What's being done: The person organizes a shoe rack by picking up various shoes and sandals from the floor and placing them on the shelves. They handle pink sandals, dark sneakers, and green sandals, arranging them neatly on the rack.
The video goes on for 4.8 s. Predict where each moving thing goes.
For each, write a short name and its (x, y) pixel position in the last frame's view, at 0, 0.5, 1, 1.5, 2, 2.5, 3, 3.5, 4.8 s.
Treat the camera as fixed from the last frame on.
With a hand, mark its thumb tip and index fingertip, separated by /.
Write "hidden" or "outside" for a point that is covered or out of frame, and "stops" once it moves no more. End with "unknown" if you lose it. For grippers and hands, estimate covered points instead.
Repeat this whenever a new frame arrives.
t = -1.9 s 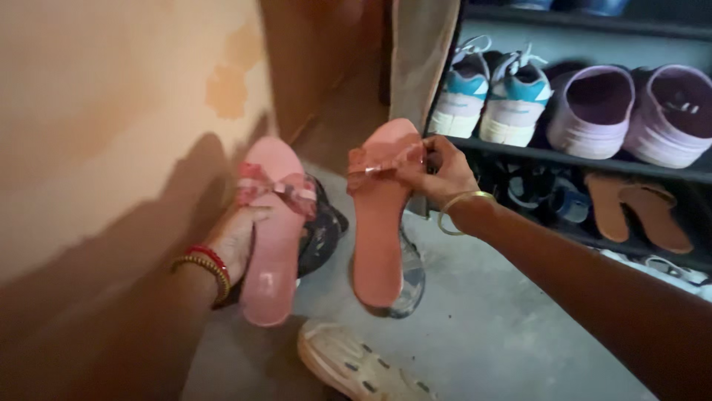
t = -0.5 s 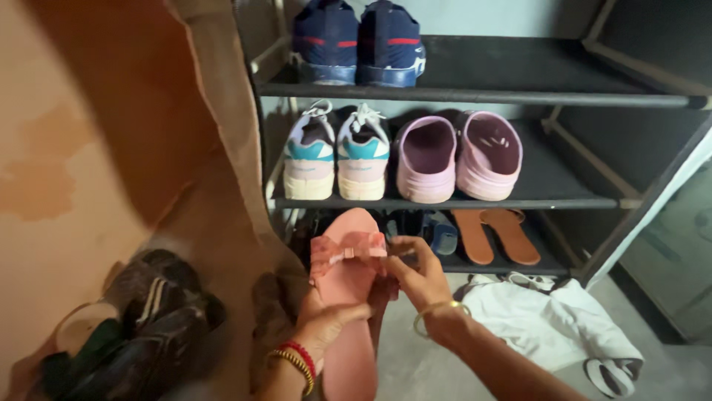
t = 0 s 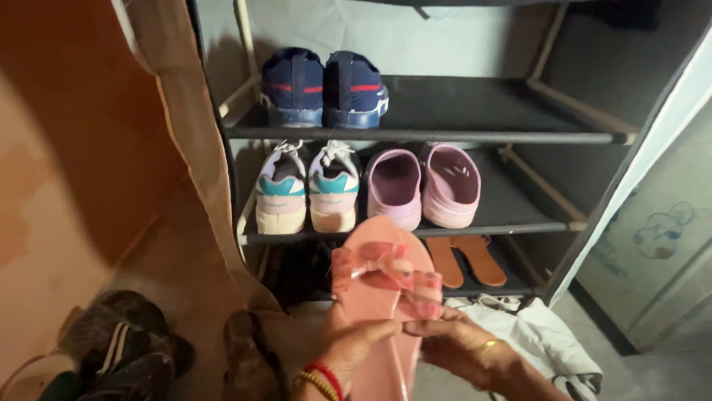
pink sandal with bow: (373, 306) (431, 257) (439, 218) (482, 204) (498, 208) (514, 190) (511, 215) (510, 192) (506, 192)
pink sandal with bow: (418, 312) (483, 270) (492, 223) (525, 213) (548, 222) (552, 219) (554, 215) (555, 207) (554, 208)
left hand: (395, 322)/(369, 289) (459, 249)/(410, 224) (460, 190)/(411, 180) (485, 170)/(466, 157) (482, 173)/(471, 167) (523, 174)/(510, 171) (499, 190)/(496, 159) (525, 218)/(507, 179) (514, 232)/(514, 201)
right hand: (413, 325)/(405, 308) (492, 243)/(474, 247) (503, 193)/(490, 199) (540, 185)/(533, 195) (568, 199)/(568, 203) (569, 206)/(578, 208) (536, 190)/(579, 159) (534, 219)/(553, 200) (545, 224)/(554, 215)

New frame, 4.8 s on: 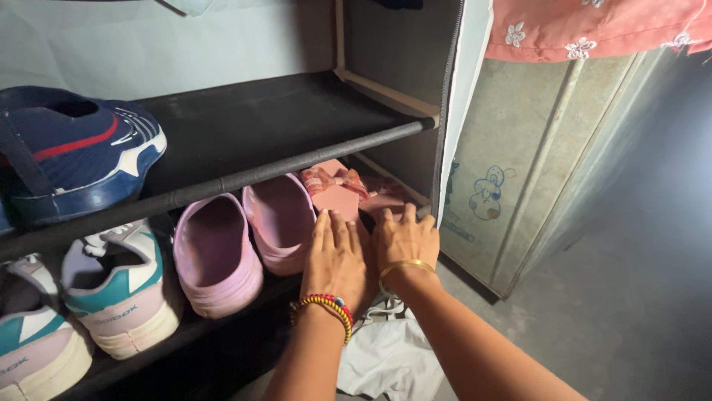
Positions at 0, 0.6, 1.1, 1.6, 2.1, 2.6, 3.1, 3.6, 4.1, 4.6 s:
pink sandal with bow: (387, 206) (375, 202) stops
left hand: (354, 252)/(346, 216) (357, 243)/(340, 221) (360, 244)/(339, 211) (355, 243)/(342, 213) (334, 230)/(301, 196) (283, 241)/(234, 210) (240, 271)/(182, 242) (180, 319)/(109, 282) outside outside
right hand: (381, 229)/(388, 216) (362, 218)/(361, 205) (370, 244)/(377, 214) (365, 239)/(385, 199) (344, 236)/(352, 196) (327, 242)/(329, 202) (285, 258)/(288, 211) (236, 298)/(235, 245) (127, 389)/(118, 325) outside

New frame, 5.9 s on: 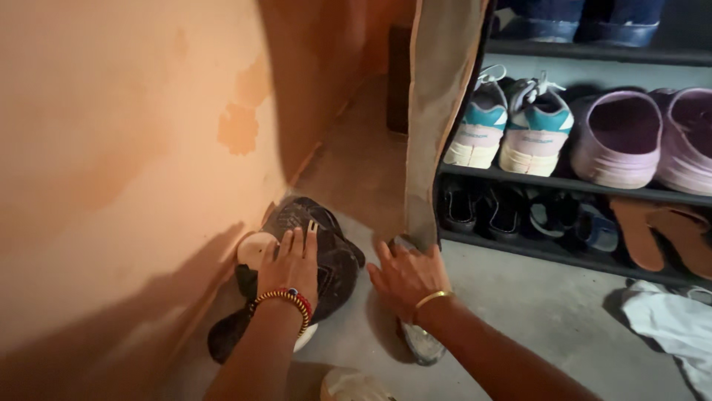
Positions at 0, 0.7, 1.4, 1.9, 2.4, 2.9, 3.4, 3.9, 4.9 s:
black floral flip-flop: (329, 281) (334, 272) (366, 228) (382, 219) (411, 225) (429, 231) (429, 230) (442, 226) (631, 265)
black floral flip-flop: hidden hidden hidden hidden (360, 270) (320, 242) (321, 217) (337, 185) (473, 209)
left hand: (306, 271)/(309, 229) (308, 274)/(307, 275) (329, 211)/(323, 221) (349, 232)/(337, 221) (355, 262)/(355, 226) (354, 269)/(352, 258) (341, 240)/(339, 232) (325, 164)/(313, 156) (512, 242)/(525, 221)
right hand: (374, 270)/(385, 251) (373, 295)/(380, 293) (370, 262)/(383, 253) (386, 245)/(397, 234) (407, 250)/(423, 241) (418, 253)/(425, 250) (413, 254)/(422, 250) (420, 243)/(434, 235) (475, 194)/(457, 225)

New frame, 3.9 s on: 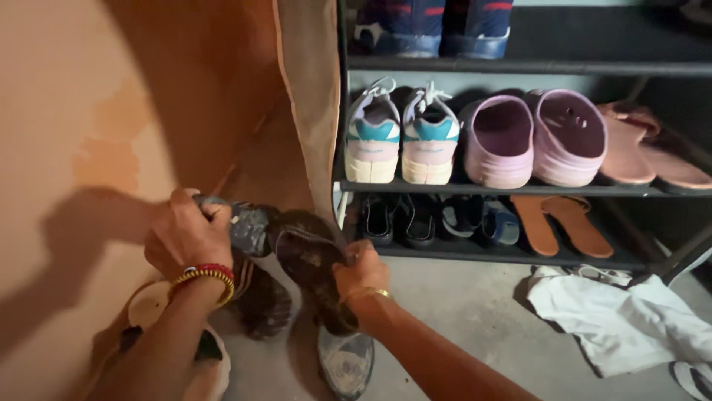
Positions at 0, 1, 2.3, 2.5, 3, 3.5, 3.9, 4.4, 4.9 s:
black floral flip-flop: (315, 267) (396, 281) (569, 252) (584, 233) (591, 229) (594, 282) (546, 303) (497, 248) (467, 234)
black floral flip-flop: (228, 223) (350, 246) (488, 208) (484, 210) (510, 225) (519, 282) (475, 293) (434, 244) (407, 230)
left hand: (208, 203)/(193, 196) (392, 270)/(401, 246) (471, 200)/(468, 224) (468, 200)/(467, 221) (499, 222)/(487, 223) (513, 283)/(491, 272) (475, 295)/(438, 289) (435, 250)/(430, 238) (405, 232)/(399, 225)
right hand: (336, 266)/(351, 253) (367, 214)/(357, 247) (560, 222)/(533, 223) (587, 232)/(552, 219) (615, 244)/(614, 239) (606, 299)/(607, 300) (557, 308)/(557, 310) (504, 245)/(506, 248) (471, 233)/(480, 227)

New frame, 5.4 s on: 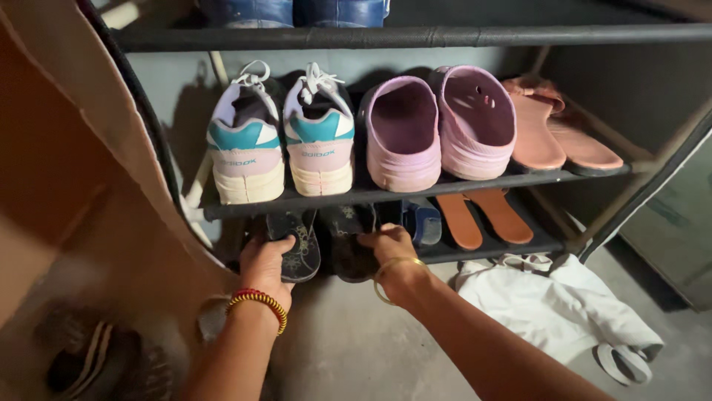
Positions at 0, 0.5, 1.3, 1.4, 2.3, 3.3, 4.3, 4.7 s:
black floral flip-flop: (352, 236) (345, 232) (337, 233) stops
black floral flip-flop: (294, 239) (279, 231) (285, 233) (283, 231) (282, 234) (276, 237) stops
brown striped sandal: (215, 323) (215, 323) (215, 323) (215, 323) (215, 323) (215, 323) outside outside
left hand: (292, 235)/(281, 219) (278, 225)/(262, 216) (316, 249)/(288, 223) (316, 258)/(291, 222) (293, 250)/(285, 220) (283, 322)/(304, 272) outside/(177, 369) outside/(172, 370)
right hand: (363, 237)/(377, 227) (353, 225)/(368, 219) (331, 261)/(354, 218) (326, 268)/(346, 227) (339, 255)/(341, 232) (340, 332)/(348, 268) outside outside

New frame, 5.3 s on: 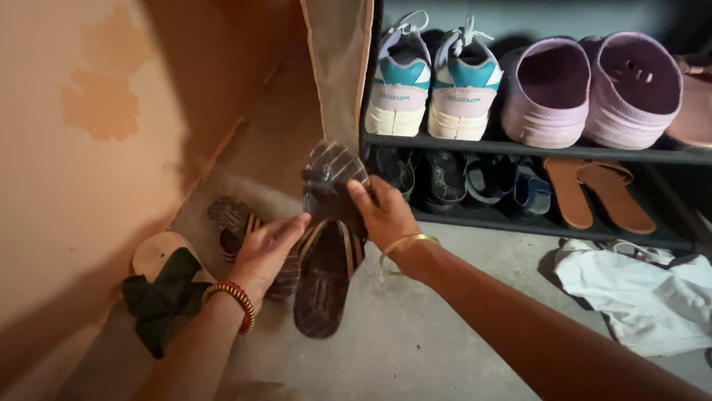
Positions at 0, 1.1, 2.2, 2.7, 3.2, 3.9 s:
brown striped sandal: (329, 239) (357, 277) (367, 286) (373, 292) (367, 288) (366, 293)
brown striped sandal: (254, 243) (256, 243) (292, 250) (316, 276) (310, 279) (314, 286)
left hand: (304, 220)/(310, 219) (260, 272)/(248, 244) (275, 220)/(267, 225) (335, 276)/(329, 278) (352, 263)/(332, 258) (339, 258)/(327, 262)
right hand: (352, 186)/(350, 199) (372, 282)/(373, 279) (380, 289)/(381, 283) (381, 293)/(392, 299) (366, 272)/(378, 268) (341, 288)/(354, 284)

